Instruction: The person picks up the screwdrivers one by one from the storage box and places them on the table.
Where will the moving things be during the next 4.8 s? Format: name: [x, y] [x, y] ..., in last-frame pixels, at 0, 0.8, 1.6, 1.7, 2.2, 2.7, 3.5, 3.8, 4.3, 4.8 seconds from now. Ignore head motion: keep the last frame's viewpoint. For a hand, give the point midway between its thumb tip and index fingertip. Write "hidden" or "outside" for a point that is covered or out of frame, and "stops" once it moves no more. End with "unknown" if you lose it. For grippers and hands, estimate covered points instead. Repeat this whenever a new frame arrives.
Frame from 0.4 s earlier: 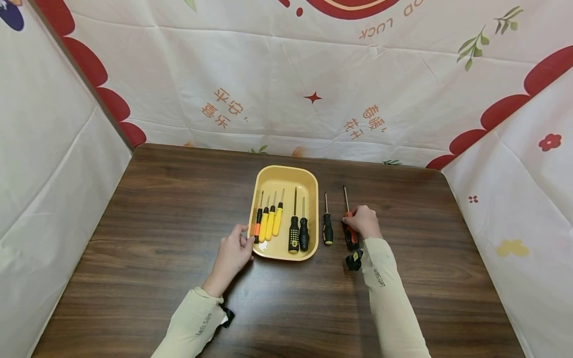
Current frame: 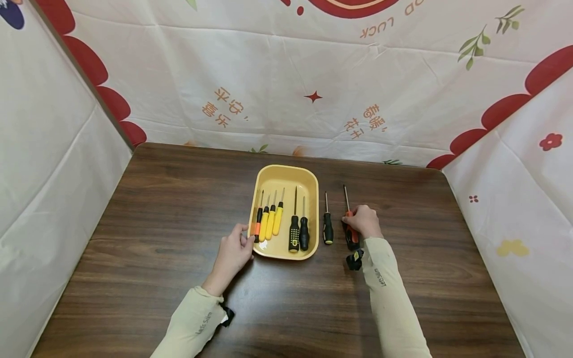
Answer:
right hand: [357, 219] [357, 209] [343, 191] [339, 190] [323, 193] [311, 201] [303, 217] [302, 217] [300, 220] [299, 225]

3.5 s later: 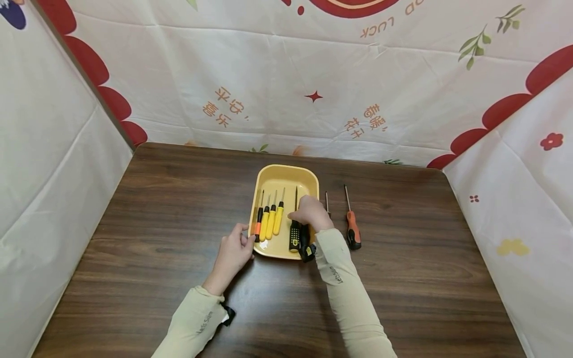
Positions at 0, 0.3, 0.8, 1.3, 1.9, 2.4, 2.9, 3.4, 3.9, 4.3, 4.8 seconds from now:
black screwdriver with yellow-dotted handle: [295, 225] [295, 225] [295, 225] [295, 227] [295, 227] [295, 227] [295, 227] [294, 226] [294, 223] [302, 217] [317, 211]
right hand: [303, 216] [302, 217] [301, 219] [300, 225] [298, 224] [299, 225] [301, 224] [302, 220] [304, 214] [313, 208] [330, 203]

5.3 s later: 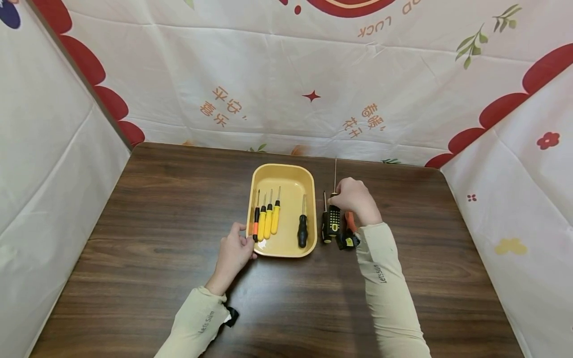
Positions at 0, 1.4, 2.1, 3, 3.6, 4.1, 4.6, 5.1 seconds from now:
black screwdriver with yellow-dotted handle: [334, 207] [376, 216] [380, 220] [378, 222] [374, 223] stops
right hand: [347, 198] [388, 213] [388, 217] [386, 217] [383, 217] stops

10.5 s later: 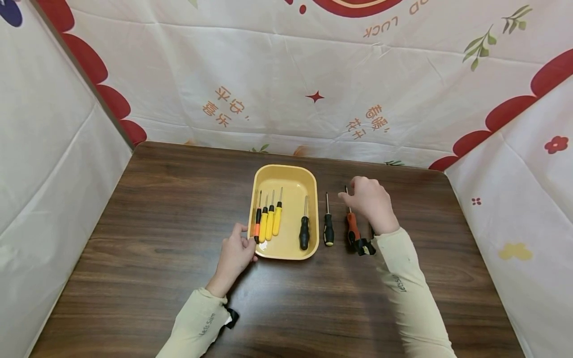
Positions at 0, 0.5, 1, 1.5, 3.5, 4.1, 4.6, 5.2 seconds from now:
right hand: [355, 193] [328, 202] [309, 213] [306, 213] [306, 213] [307, 218] stops

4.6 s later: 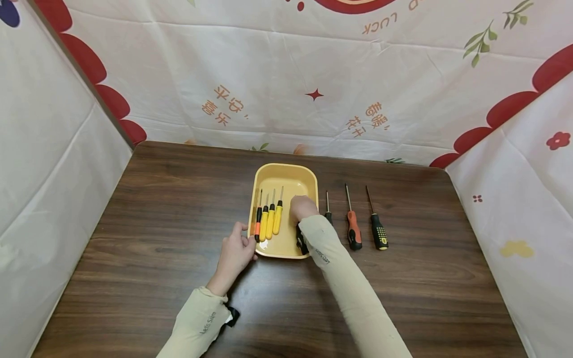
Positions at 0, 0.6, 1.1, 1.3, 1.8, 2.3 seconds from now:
plain black-handled screwdriver: [298, 226] [299, 225] [298, 225] [298, 224] [299, 220] [306, 215]
right hand: [307, 218] [306, 217] [306, 217] [305, 216] [306, 210] [316, 203]

